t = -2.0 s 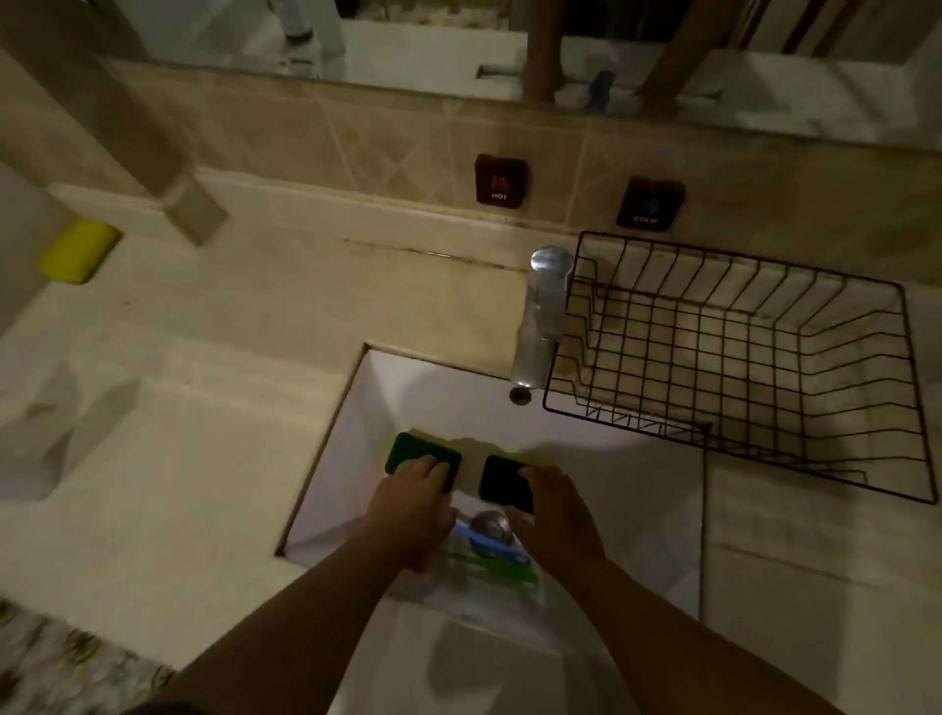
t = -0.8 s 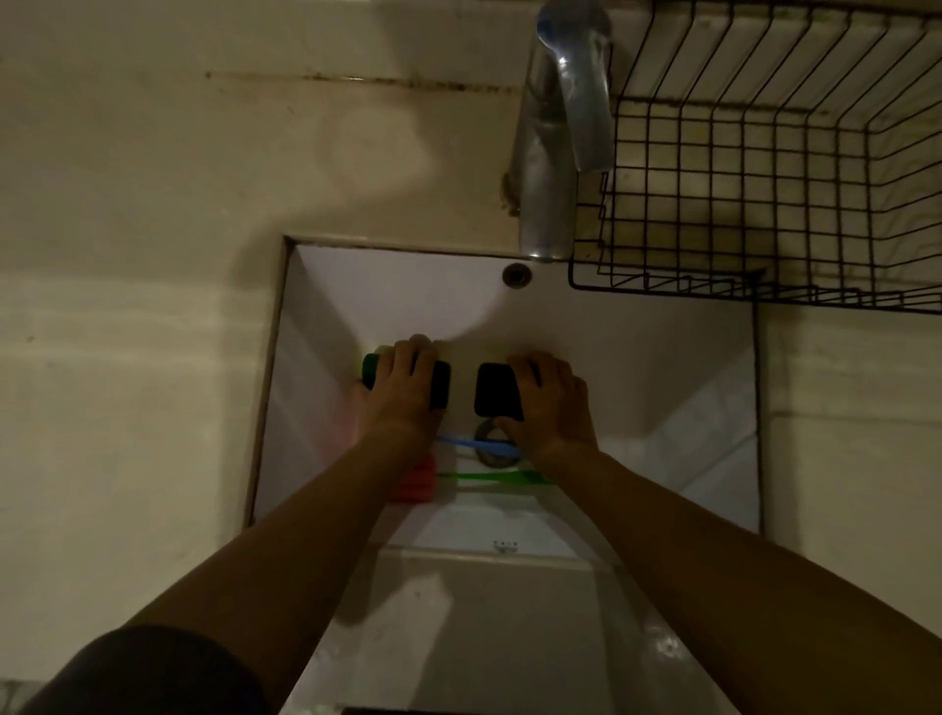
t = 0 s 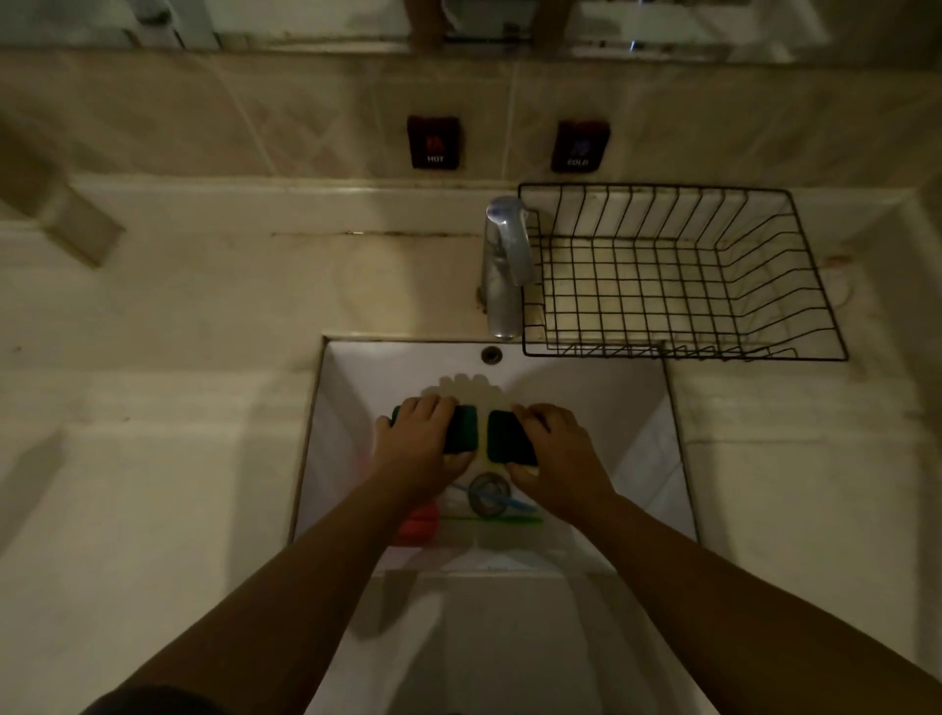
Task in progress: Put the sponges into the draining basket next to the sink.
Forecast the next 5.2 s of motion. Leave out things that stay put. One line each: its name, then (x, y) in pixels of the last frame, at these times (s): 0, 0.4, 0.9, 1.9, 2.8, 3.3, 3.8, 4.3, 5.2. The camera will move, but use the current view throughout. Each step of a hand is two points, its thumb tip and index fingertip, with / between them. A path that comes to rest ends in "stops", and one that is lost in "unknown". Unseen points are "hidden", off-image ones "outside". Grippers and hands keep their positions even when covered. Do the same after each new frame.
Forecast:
green and yellow sponge: (439, 427) (454, 426) (479, 395) (604, 334) (610, 260) (592, 247) stops
green and yellow sponge: (523, 438) (537, 434) (566, 400) (701, 345) (681, 263) (656, 250) (661, 243) (658, 244) (652, 251)
left hand: (473, 453)/(455, 404) (486, 453)/(474, 396) (510, 422)/(498, 351) (638, 364)/(624, 299) (619, 285)/(619, 237) (604, 260)/(598, 214) (598, 260)/(595, 220) (596, 259)/(596, 224) (596, 261)/(595, 230)
right hand: (507, 466)/(519, 409) (518, 465)/(531, 399) (547, 427)/(559, 351) (680, 370)/(693, 291) (665, 288)/(677, 252) (642, 272)/(655, 250) (649, 252)/(657, 247) (645, 259)/(656, 243) (638, 281)/(652, 252)

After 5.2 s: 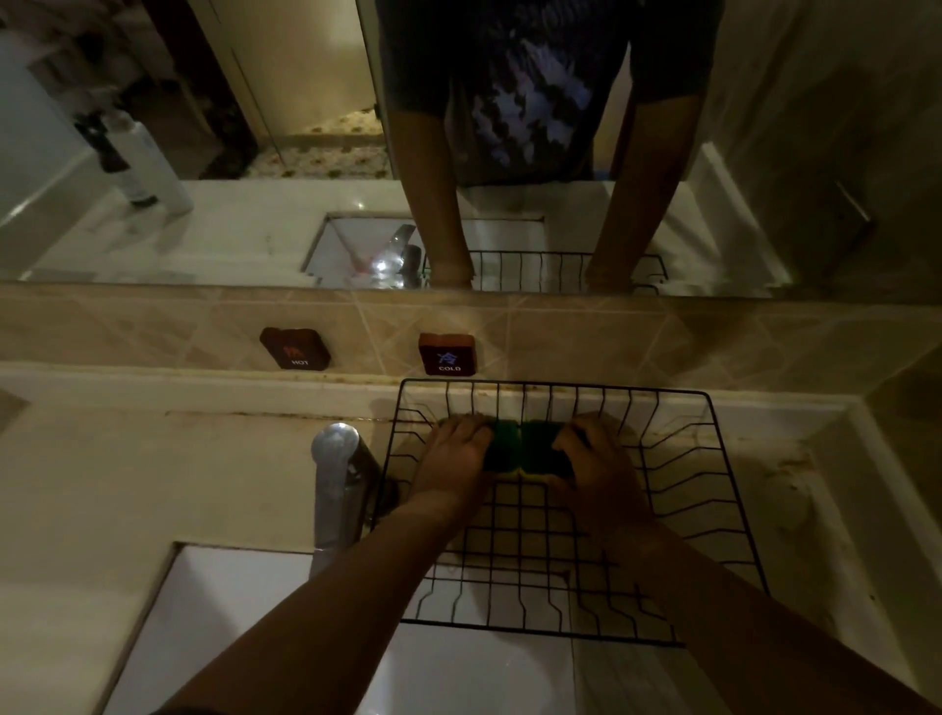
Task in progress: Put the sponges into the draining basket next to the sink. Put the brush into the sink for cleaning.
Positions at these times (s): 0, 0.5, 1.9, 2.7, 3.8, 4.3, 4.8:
blue-handled brush with red sponge head: outside outside outside outside outside (321, 714) (306, 713)
left hand: (492, 460)/(494, 422) (481, 504)/(486, 460) outside outside outside outside outside
right hand: (544, 483)/(559, 449) (536, 501)/(553, 456) outside outside outside outside outside

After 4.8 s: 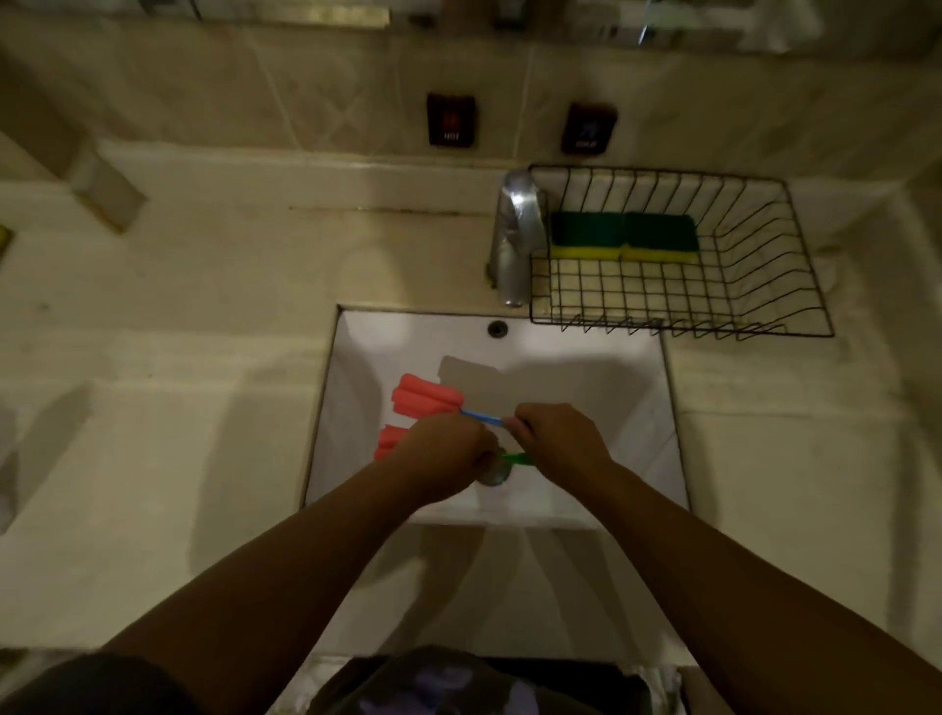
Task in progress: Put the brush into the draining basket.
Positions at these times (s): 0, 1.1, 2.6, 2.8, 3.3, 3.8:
blue-handled brush with red sponge head: (474, 414) (541, 198) (620, 269) (615, 273) (620, 274) (626, 269)
green-handled brush with red sponge head: (459, 453) (519, 266) (636, 295) (628, 304) (624, 314) (634, 309)
left hand: (494, 454)/(488, 462) (598, 249)/(573, 265) (666, 284)/(665, 278) (660, 296)/(666, 286) (644, 304)/(637, 310) (646, 295)/(642, 298)
right hand: (507, 414)/(521, 437) (599, 194)/(614, 234) (655, 272)/(661, 273) (647, 280)/(657, 282) (655, 280)/(659, 283) (670, 273)/(665, 265)

